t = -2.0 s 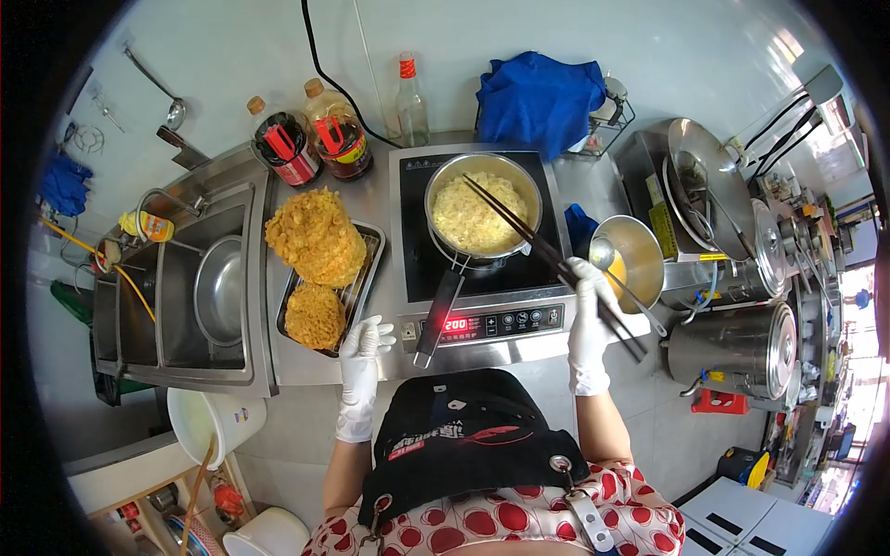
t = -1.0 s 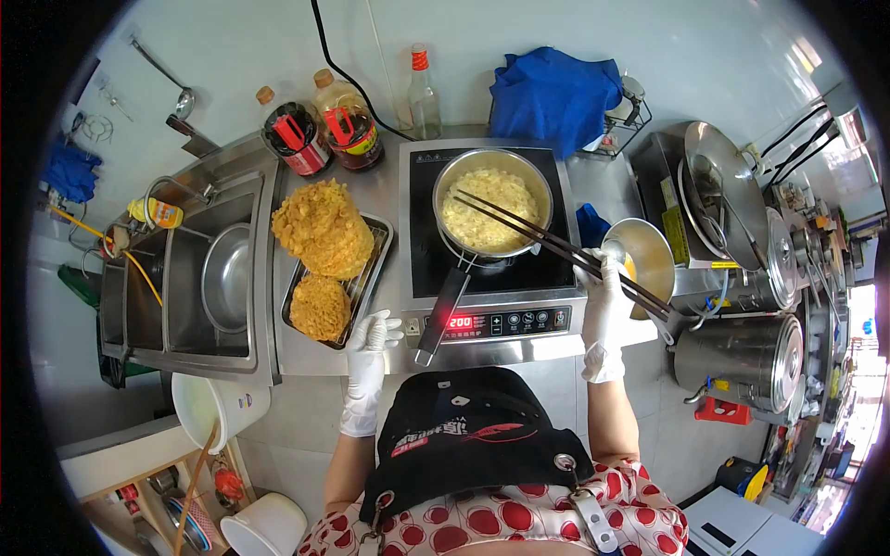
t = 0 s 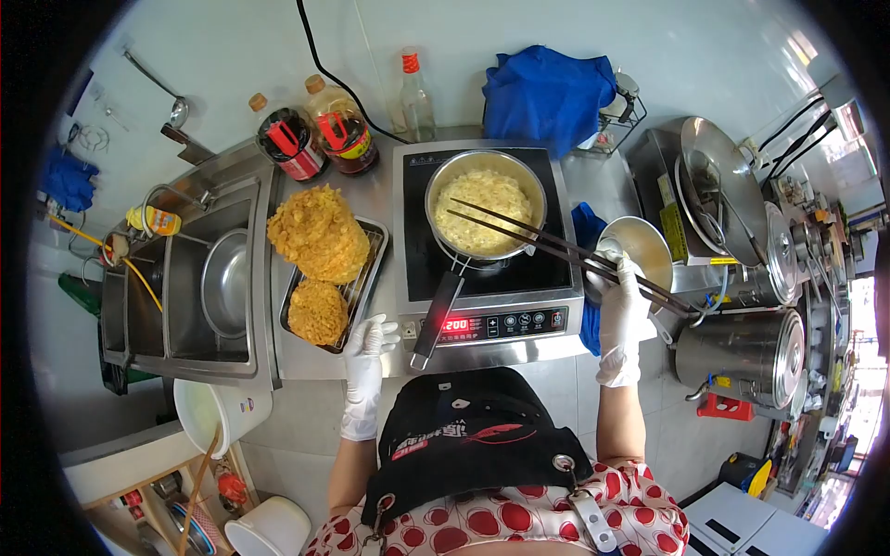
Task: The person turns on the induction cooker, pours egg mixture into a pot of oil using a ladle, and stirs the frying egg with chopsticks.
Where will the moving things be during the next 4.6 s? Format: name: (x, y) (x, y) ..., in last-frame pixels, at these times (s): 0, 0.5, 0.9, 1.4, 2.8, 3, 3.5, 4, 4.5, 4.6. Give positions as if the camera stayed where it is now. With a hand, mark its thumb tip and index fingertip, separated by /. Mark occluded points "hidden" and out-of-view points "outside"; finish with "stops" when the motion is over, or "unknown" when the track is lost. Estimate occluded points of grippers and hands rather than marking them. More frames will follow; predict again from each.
long dark chopsticks: (572, 257) (564, 257) (600, 249) (599, 283) (546, 277) (539, 273) (541, 277) (547, 281) (543, 290) (545, 291)
right hand: (627, 259)/(610, 254) (614, 252)/(602, 249) (660, 269)/(642, 259) (624, 311)/(626, 291) (553, 294)/(552, 279) (544, 290)/(544, 276) (546, 293)/(544, 280) (554, 303)/(553, 290) (547, 309)/(547, 294) (549, 311)/(550, 296)

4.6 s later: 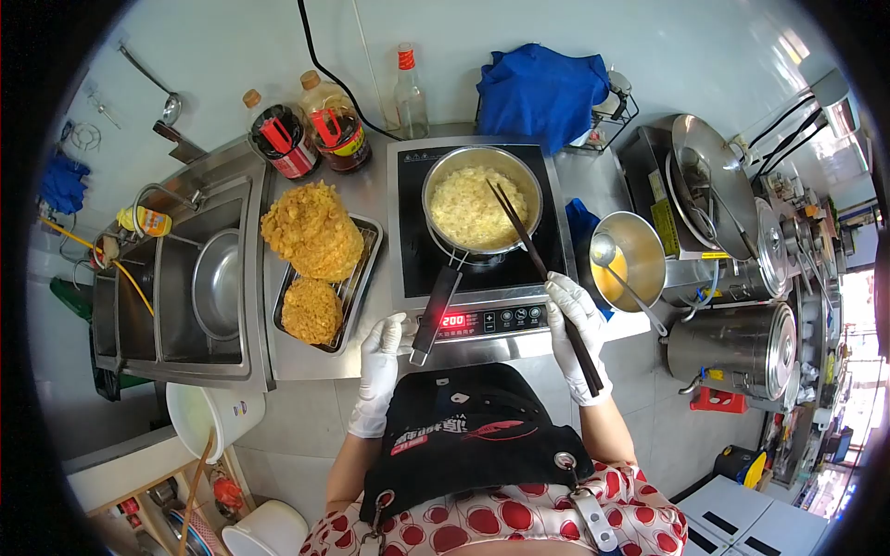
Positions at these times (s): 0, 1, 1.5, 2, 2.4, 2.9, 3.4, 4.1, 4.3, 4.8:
long dark chopsticks: (545, 284) (602, 277) (586, 230) (555, 214) (561, 202) (570, 176) (575, 144) (624, 166) (584, 223) (539, 277)
right hand: (549, 303)/(550, 288) (613, 280)/(611, 270) (650, 226)/(636, 225) (603, 198)/(591, 200) (602, 178)/(590, 185) (595, 142)/(589, 149) (596, 99)/(589, 113) (656, 150)/(647, 149) (610, 247)/(608, 229) (536, 315)/(535, 290)

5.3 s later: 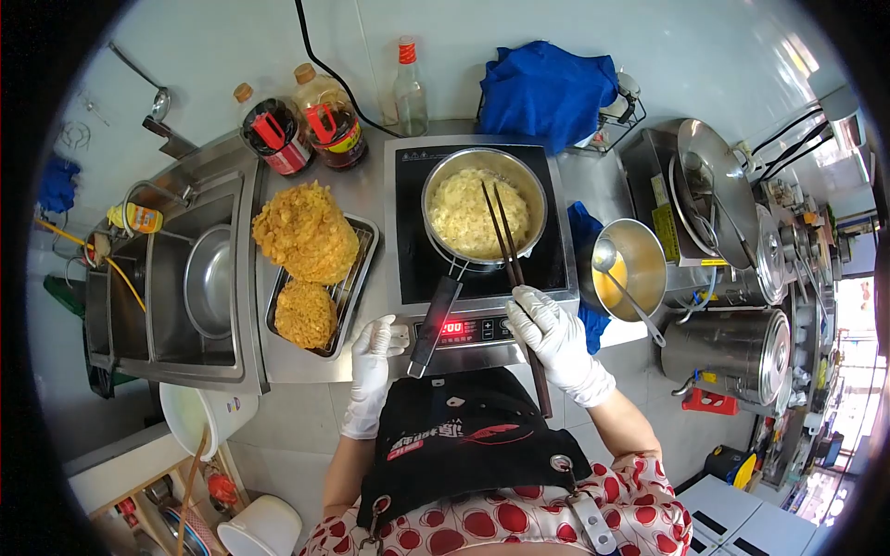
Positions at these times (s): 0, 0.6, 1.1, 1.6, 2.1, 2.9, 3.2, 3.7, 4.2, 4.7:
long dark chopsticks: (517, 292) (568, 290) (593, 283) (593, 289) (591, 294) (589, 345) (575, 347) (502, 331) (538, 313) (599, 250)
left hand: (385, 325)/(394, 319) (386, 326)/(396, 322) (406, 325)/(417, 322) (442, 330)/(452, 325) (451, 326)/(449, 341) (452, 344)/(454, 339) (453, 345)/(455, 340) (454, 344)/(455, 340) (454, 343)/(454, 340) (457, 334)/(455, 339)
right hand: (516, 332)/(511, 306) (579, 322)/(584, 302) (657, 322)/(638, 307) (646, 326)/(638, 313) (641, 334)/(636, 320) (609, 401)/(618, 364) (562, 402)/(581, 361) (493, 371)/(489, 352) (539, 323)/(538, 304) (628, 242)/(619, 236)

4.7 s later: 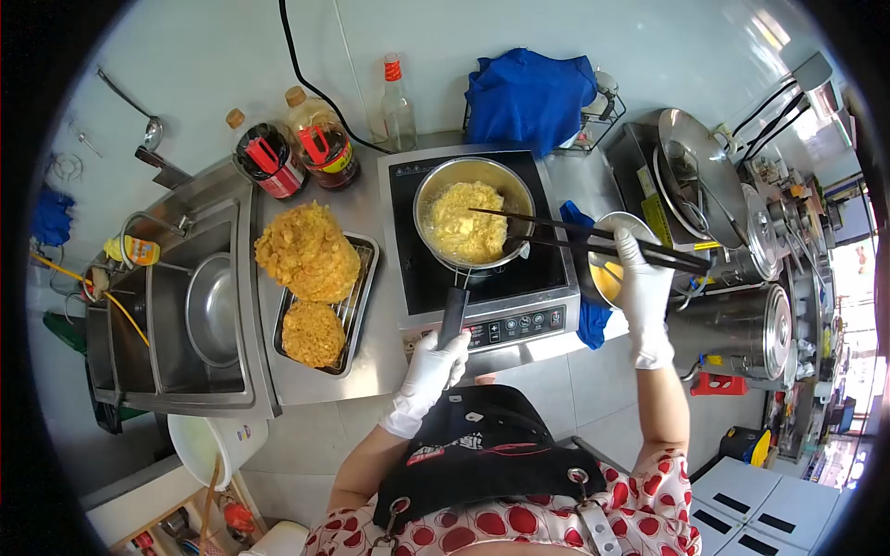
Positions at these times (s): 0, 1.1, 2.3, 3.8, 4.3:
long dark chopsticks: (595, 240) (640, 259) (637, 281) (601, 283) (590, 271)
left hand: (467, 337)/(465, 343) (448, 340)/(454, 343) (487, 374)/(487, 364) (404, 376)/(405, 365) (387, 370)/(390, 361)
right hand: (622, 230)/(613, 226) (651, 249)/(645, 248) (679, 286)/(664, 275) (650, 306)/(639, 293) (636, 293)/(628, 281)

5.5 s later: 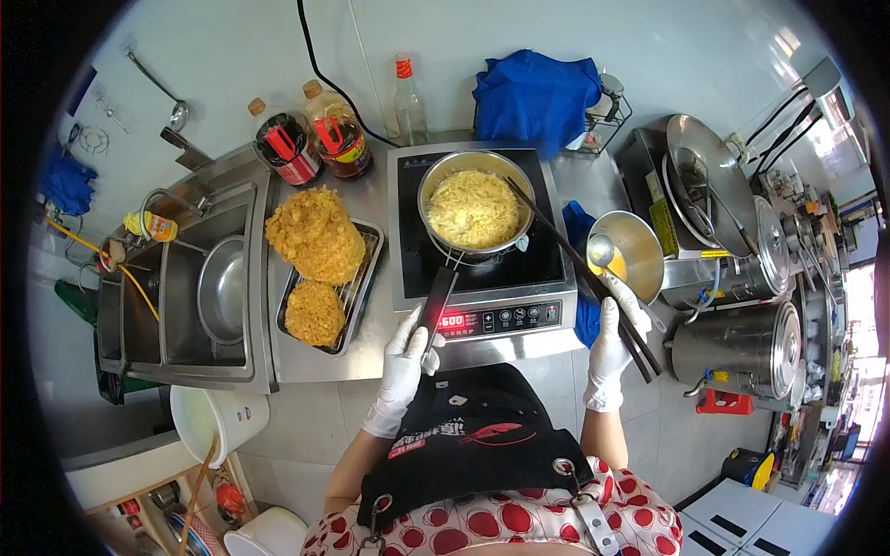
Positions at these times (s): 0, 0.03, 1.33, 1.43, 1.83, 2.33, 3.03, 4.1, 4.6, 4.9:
left hand: (426, 331)/(425, 308) (428, 331)/(427, 308) (435, 333)/(442, 324) stops
right hand: (607, 300)/(610, 282) (607, 301)/(610, 283) (617, 316)/(621, 300) (616, 315)/(620, 299) (610, 312)/(609, 298) (608, 312)/(610, 297) (607, 308)/(609, 294) (659, 302)/(635, 284) (641, 291)/(628, 281) (639, 279)/(627, 271)

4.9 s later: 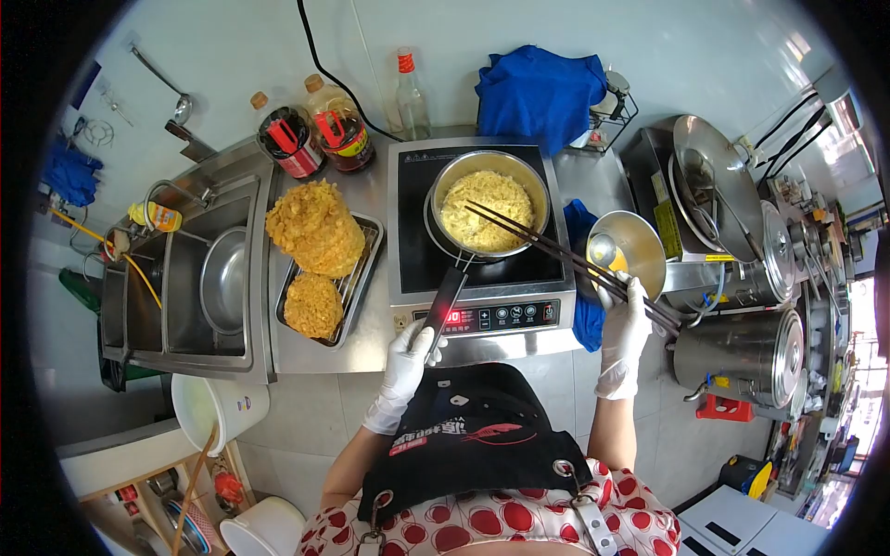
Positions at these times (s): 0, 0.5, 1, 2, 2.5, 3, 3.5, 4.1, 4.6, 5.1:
long dark chopsticks: (574, 261) (565, 249) (566, 244) (578, 240) (568, 236) (564, 234) (567, 235) (590, 230) (578, 208) (584, 189)
right hand: (638, 281)/(626, 273) (618, 246)/(605, 243) (620, 242)/(604, 241) (633, 240)/(619, 238) (631, 238)/(615, 237) (619, 234)/(608, 232) (628, 235)/(613, 234) (652, 214)/(637, 216) (628, 177)/(618, 183) (626, 144)/(618, 152)

